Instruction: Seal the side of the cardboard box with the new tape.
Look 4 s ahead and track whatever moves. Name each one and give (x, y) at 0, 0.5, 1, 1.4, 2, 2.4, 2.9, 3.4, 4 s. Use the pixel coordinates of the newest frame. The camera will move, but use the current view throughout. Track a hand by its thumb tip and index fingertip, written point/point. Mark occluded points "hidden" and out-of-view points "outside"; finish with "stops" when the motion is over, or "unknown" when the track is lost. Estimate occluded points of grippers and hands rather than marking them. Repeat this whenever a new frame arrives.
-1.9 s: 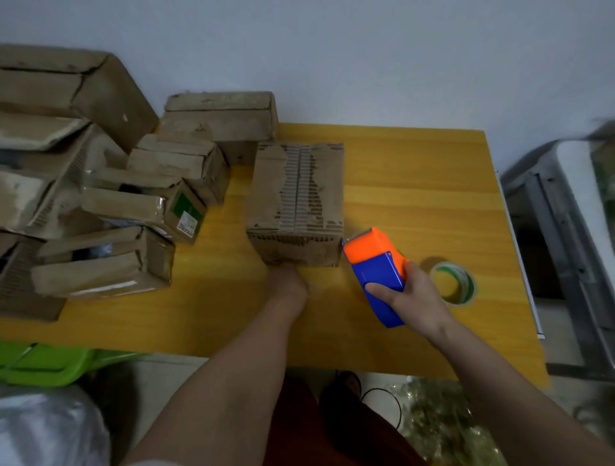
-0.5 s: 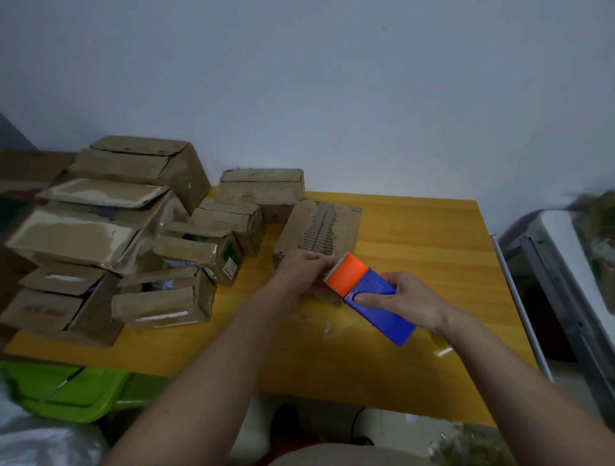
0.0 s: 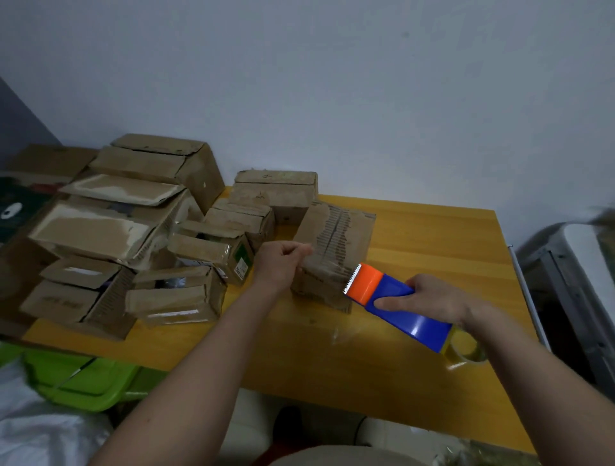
medium cardboard box with torn corrugated seam: (333, 250) (333, 250) (333, 250) (338, 243) (336, 246) (337, 242) (336, 239) (335, 236) (342, 236)
orange and blue tape dispenser: (399, 307) (338, 265) (337, 263) (340, 259) (396, 282) (400, 285) (429, 286) (457, 283) (419, 270)
left hand: (308, 244)/(312, 249) (270, 246)/(276, 261) (287, 254)/(288, 271) (294, 289)/(308, 243) (299, 280)/(306, 243) (326, 304)/(343, 255) (334, 297)/(353, 255) (331, 290)/(358, 249) (325, 283)/(325, 242)
right hand: (375, 306)/(392, 310) (327, 257)/(349, 267) (326, 255)/(353, 263) (327, 254)/(350, 248) (380, 279)/(406, 282) (388, 286)/(399, 291) (415, 286)/(431, 293) (432, 277)/(437, 278) (397, 280)/(416, 280)

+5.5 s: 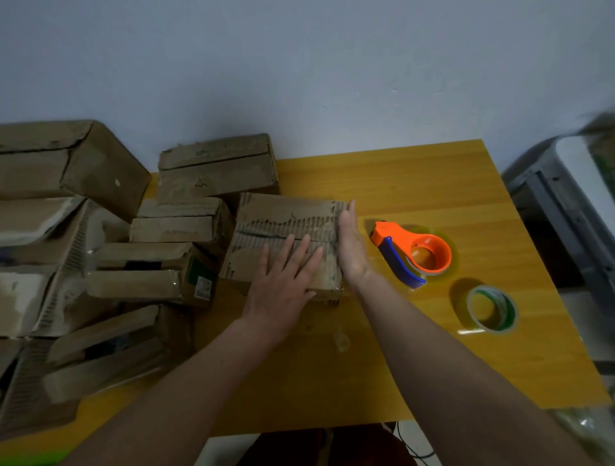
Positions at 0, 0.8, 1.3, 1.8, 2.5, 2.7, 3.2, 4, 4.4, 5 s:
medium cardboard box with torn corrugated seam: (286, 245) (292, 245) (294, 258) (290, 256) (303, 241) (320, 235) (327, 224) stops
orange and blue tape dispenser: (411, 252) (411, 252) (411, 252) (411, 252) (411, 252) (409, 247) (423, 251) (457, 300) (432, 315) (391, 308)
left hand: (319, 286)/(318, 243) (330, 275)/(318, 233) (328, 304)/(310, 238) (339, 286)/(301, 230) (305, 286)/(295, 240) (321, 279)/(312, 236) (335, 269)/(318, 220) (395, 248)/(402, 254) (368, 263)/(377, 276) (289, 278)/(301, 286)
right hand: (342, 210)/(352, 199) (349, 259)/(347, 250) (368, 235)/(355, 235) (337, 215)/(357, 220) (356, 239)/(363, 232) (398, 246)/(420, 251) (429, 273)/(436, 269) (458, 309)/(468, 309) (431, 327)/(448, 313) (373, 299)/(410, 297)

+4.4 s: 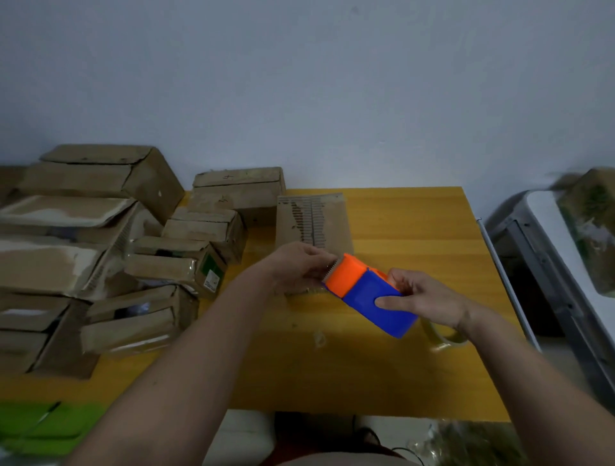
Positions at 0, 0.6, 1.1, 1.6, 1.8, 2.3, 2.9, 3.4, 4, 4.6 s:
medium cardboard box with torn corrugated seam: (314, 238) (314, 238) (314, 238) (313, 231) (318, 232) (322, 234) (321, 229) stops
orange and blue tape dispenser: (373, 294) (344, 288) (313, 262) (312, 256) (320, 256) (376, 255) (381, 250) (414, 244) (427, 250) (429, 246)
left hand: (334, 257)/(339, 267) (277, 268)/(286, 277) (266, 257)/(274, 262) (269, 295)/(272, 249) (272, 285)/(287, 245) (274, 294)/(288, 247) (305, 276)/(318, 237) (323, 284)/(338, 234) (320, 285)/(338, 236) (323, 279)/(340, 234)
right hand: (372, 304)/(390, 300) (334, 283)/(364, 286) (296, 255)/(324, 244) (292, 251)/(325, 244) (296, 249)/(332, 242) (358, 252)/(388, 245) (362, 252)/(391, 248) (400, 246)/(425, 243) (419, 253)/(430, 254) (404, 247)/(421, 245)

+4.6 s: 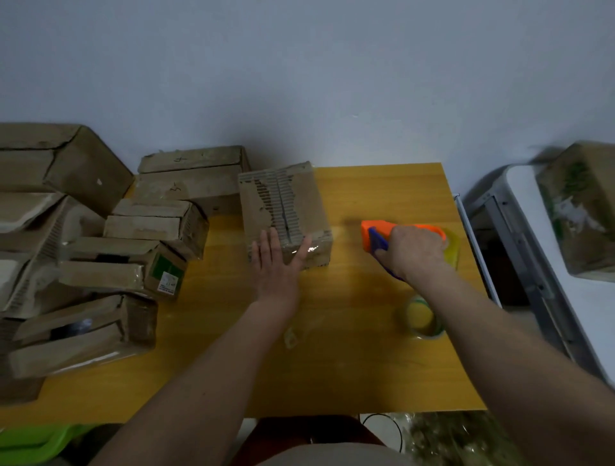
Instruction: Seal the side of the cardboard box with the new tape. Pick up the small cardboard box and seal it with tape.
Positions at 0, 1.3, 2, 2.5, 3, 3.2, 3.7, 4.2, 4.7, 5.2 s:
medium cardboard box with torn corrugated seam: (285, 216) (268, 238) (272, 242) (273, 245) (270, 240) (271, 219) (415, 183) (418, 184) (428, 171) (434, 168)
orange and blue tape dispenser: (404, 242) (372, 266) stops
left hand: (290, 279)/(306, 230) (285, 282)/(277, 220) (288, 282)/(286, 220) (301, 278)/(283, 214) (216, 252)/(203, 237) (221, 236)/(207, 217) (383, 188)/(383, 161) (388, 206)/(410, 167) (362, 205)/(375, 171) (144, 245)/(126, 212)
right hand: (377, 244)/(395, 240) (291, 239)/(316, 226) (305, 205)/(304, 201) (290, 214)/(297, 223) (296, 244)/(310, 236) (310, 220)/(319, 209) (466, 194)/(483, 173) (460, 188)/(464, 166) (447, 185)/(443, 145) (218, 255)/(218, 226)

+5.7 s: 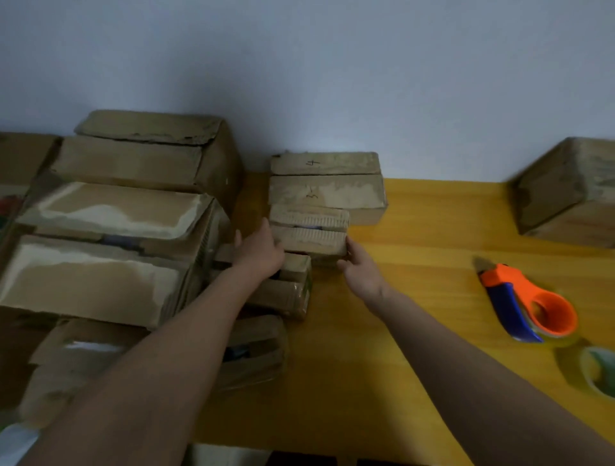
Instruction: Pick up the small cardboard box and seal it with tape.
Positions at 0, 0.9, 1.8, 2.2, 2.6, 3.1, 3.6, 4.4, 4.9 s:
orange and blue tape dispenser: (528, 304) (526, 300) (573, 304) (580, 326) (544, 342) (520, 310) (483, 300) (487, 296) (508, 301)
small plain cardboard box: (308, 233) (451, 301) (451, 312) (451, 312) (451, 312) (451, 312) (451, 312) (459, 313) (461, 315)
left hand: (281, 241)/(264, 214) (463, 330)/(473, 299) (538, 267)/(557, 263) (522, 271)/(505, 272) (440, 295)/(433, 298) (402, 280)/(399, 283) (386, 289)/(396, 295) (446, 346)/(406, 278) (435, 335)/(424, 262)
right hand: (339, 261)/(343, 234) (526, 315)/(544, 311) outside/(610, 335) (614, 355)/(600, 343) (558, 361)/(557, 351) (508, 312)/(533, 312) (462, 301)/(500, 294) (460, 289)/(503, 291) (492, 294)/(530, 296)

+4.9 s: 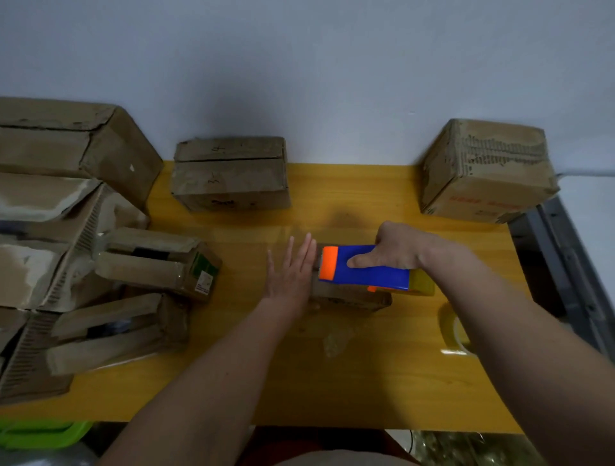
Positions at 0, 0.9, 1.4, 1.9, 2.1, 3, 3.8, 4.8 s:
orange and blue tape dispenser: (373, 269) (429, 270) (447, 288) (409, 301) (409, 300) (424, 301) (423, 295) (412, 301)
small plain cardboard box: (346, 286) (341, 274) (342, 273) (321, 260) (322, 257) (322, 256) (312, 262) (305, 261)
left hand: (321, 306)/(308, 238) (374, 304)/(352, 233) (369, 305)/(358, 236) (334, 311)/(358, 251) (348, 312)/(362, 250) (364, 294)/(366, 241) (355, 300)/(367, 260) (290, 263)/(272, 235)
right hand: (345, 261)/(381, 262) (402, 264)/(427, 267) (422, 283)/(443, 284) (392, 291)/(407, 302) (390, 289)/(404, 299) (410, 291)/(425, 306) (409, 289)/(422, 295) (367, 257)/(370, 254)

